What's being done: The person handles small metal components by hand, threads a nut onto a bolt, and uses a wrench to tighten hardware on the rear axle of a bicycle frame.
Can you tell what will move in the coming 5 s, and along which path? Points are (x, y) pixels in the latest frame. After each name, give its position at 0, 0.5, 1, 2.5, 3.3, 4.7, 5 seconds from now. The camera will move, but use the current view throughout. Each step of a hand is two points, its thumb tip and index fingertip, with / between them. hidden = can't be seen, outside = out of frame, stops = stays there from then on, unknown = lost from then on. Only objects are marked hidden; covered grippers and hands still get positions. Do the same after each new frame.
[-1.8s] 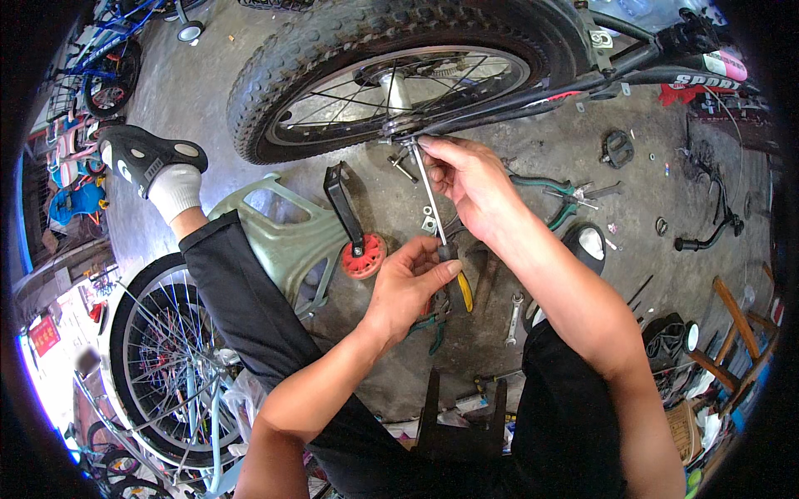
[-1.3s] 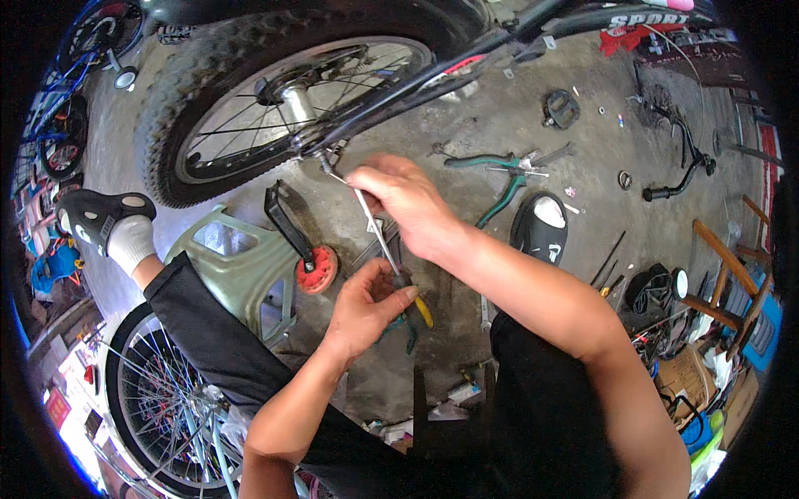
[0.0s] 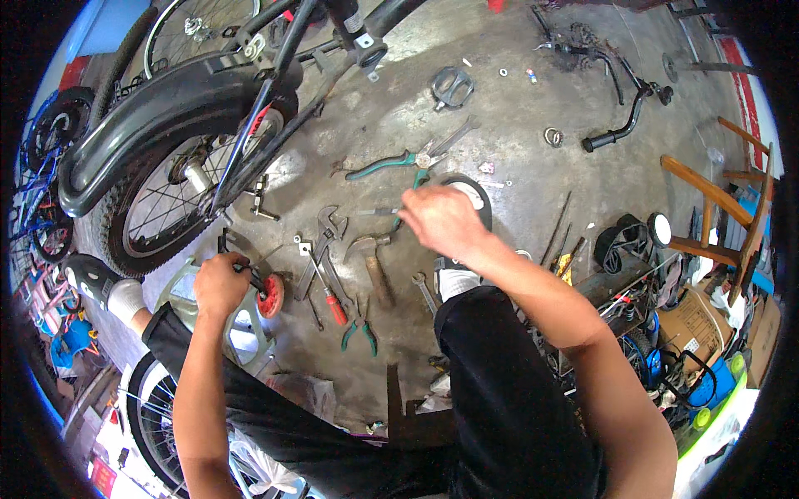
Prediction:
yellow and black screwdriver: (243, 266) (248, 264) (248, 271) (260, 267) stops
large green-handled pliers: (407, 166) (385, 191) (342, 263) (395, 198) stops
thin metal rod tool: (385, 211) (377, 214) (351, 201) stops
right hand: (404, 214)/(417, 204) (383, 180)/(384, 174) (346, 244)/(347, 243) (383, 92)/(381, 98) (366, 173)/(367, 161) (346, 279)/(347, 276) (393, 177)/(379, 169)

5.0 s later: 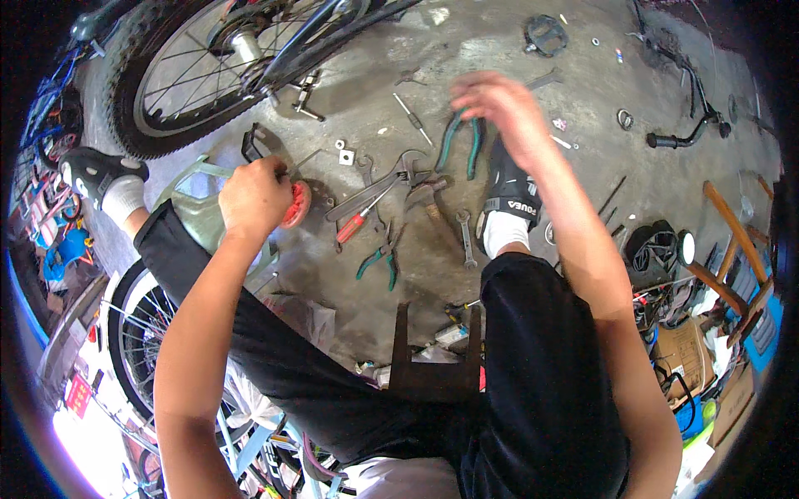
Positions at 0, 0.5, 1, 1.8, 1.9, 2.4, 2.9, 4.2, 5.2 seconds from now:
black children's bicycle frame with rear wheel: (281, 44) (281, 44) (281, 44) outside outside (468, 68) (464, 66) (458, 77) outside
yellow and black screwdriver: (290, 172) (274, 170) (280, 165) (293, 162) (294, 164) hidden hidden (287, 4) (68, 65)
left hand: (281, 178)/(276, 172) (265, 170)/(262, 163) (273, 171)/(269, 164) (284, 178)/(282, 173) (287, 177)/(284, 174) (323, 217)/(306, 199) (318, 235)/(304, 209) (280, 12)/(269, 15) (60, 103)/(69, 73)
right hand: (475, 100)/(457, 89) (628, 273)/(624, 270) (613, 308)/(615, 303) unknown

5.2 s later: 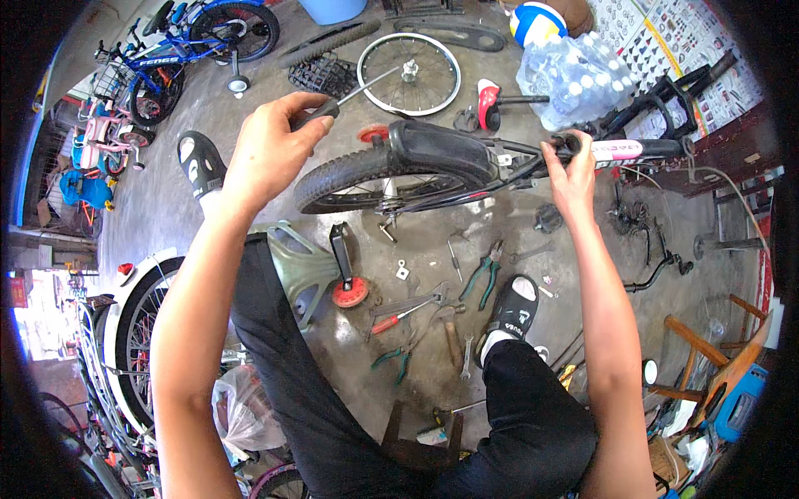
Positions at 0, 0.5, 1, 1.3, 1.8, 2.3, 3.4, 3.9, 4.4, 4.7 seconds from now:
black children's bicycle frame with rear wheel: (499, 168) (498, 238) (499, 248) (499, 248) (499, 248) (501, 244) (500, 150) (493, 159) stops
yellow and black screwdriver: (335, 105) (379, 169) (426, 159) (425, 158) (425, 158) (425, 157) (415, 102) (460, 193) (451, 192) (388, 280)
left hand: (325, 123)/(322, 106) (379, 175)/(372, 164) (432, 163)/(422, 157) (432, 162)/(421, 156) (433, 161)/(422, 155) (430, 161)/(422, 151) (396, 128)/(390, 94) (448, 223)/(445, 186) (441, 222)/(440, 187) (387, 300)/(387, 277)
right hand: (545, 146)/(566, 134) (547, 269)/(568, 267) (535, 283)/(560, 281) (534, 282)/(558, 282) (535, 282)/(559, 283) (536, 278)/(562, 275) (564, 129)/(554, 129) (561, 149)/(522, 145) (547, 167)/(538, 156) (587, 326)/(584, 322)

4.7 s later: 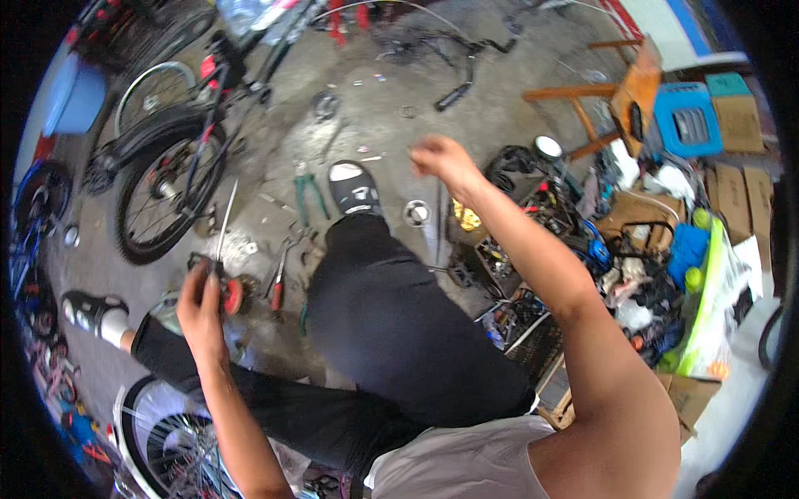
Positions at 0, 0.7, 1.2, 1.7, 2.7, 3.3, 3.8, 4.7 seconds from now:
yellow and black screwdriver: (218, 262) (262, 258) (243, 260) hidden hidden (294, 257) (288, 263) (288, 263)
left hand: (211, 277)/(205, 261) (264, 271)/(258, 262) (249, 266)/(243, 256) (256, 268)/(249, 260) (266, 276)/(263, 274) (306, 281)/(316, 284) (320, 276)/(329, 275) (128, 212)/(105, 201)
right hand: (411, 154)/(409, 153) (514, 185)/(516, 185) (134, 289)/(124, 263) (187, 313)/(175, 288) (224, 333)/(207, 311) (225, 203)/(216, 178) (231, 103)/(243, 73) (231, 64)/(249, 15)

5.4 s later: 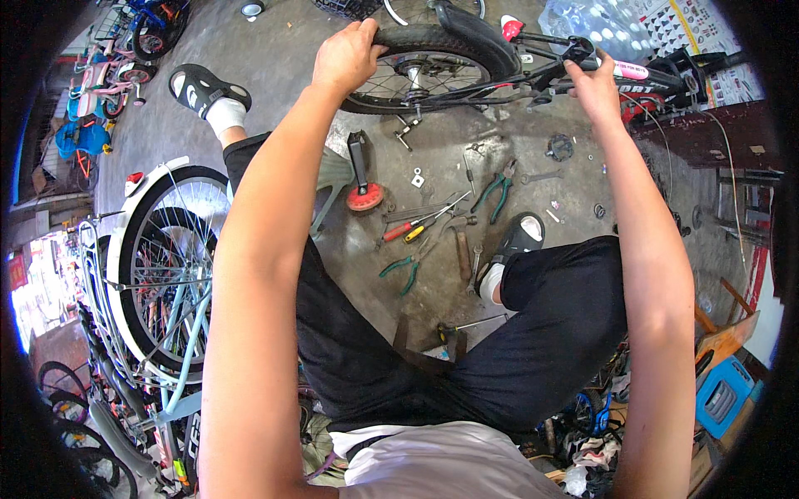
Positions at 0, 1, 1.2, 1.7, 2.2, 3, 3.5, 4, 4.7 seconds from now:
black children's bicycle frame with rear wheel: (519, 72) (523, 73) (517, 70) (516, 76) (497, 59) (495, 69) (509, 81) (530, 86) (513, 92)
left hand: (382, 48)/(369, 34) (374, 66)/(367, 39) (371, 68)/(364, 39) (368, 82)/(363, 47) (364, 98)/(354, 69) (463, 197)/(448, 178) (482, 253)/(465, 225) (491, 264)/(481, 230) (494, 258)/(482, 225)
right hand: (566, 59)/(598, 50) (587, 38)/(565, 52) (585, 37)/(561, 53) (559, 38)/(560, 46) (530, 9)/(530, 17) (483, 4)/(487, 2) (562, 12)/(554, 9) (591, 30)/(589, 29) (605, 82)/(612, 78)

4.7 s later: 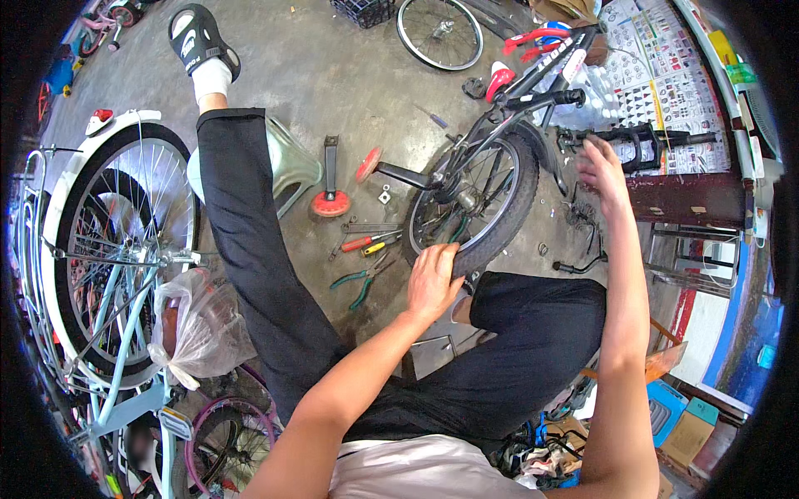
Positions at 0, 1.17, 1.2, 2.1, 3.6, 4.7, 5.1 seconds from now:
red-handled screwdriver: (368, 240) (368, 240) (396, 232) (368, 242) hidden hidden hidden
slim steel wrench: hidden hidden hidden hidden (386, 253) (439, 194) (441, 195)
left hand: (462, 280)/(458, 248) (397, 251)/(391, 234) (398, 245)/(392, 229) (370, 271)/(366, 261) (380, 247)/(369, 241) (432, 195)/(427, 215) (436, 199)/(421, 210)
right hand: (589, 145)/(591, 141) (529, 230)/(541, 241) (528, 230)/(541, 241) (528, 228)/(545, 243) (528, 230)/(547, 242) stops

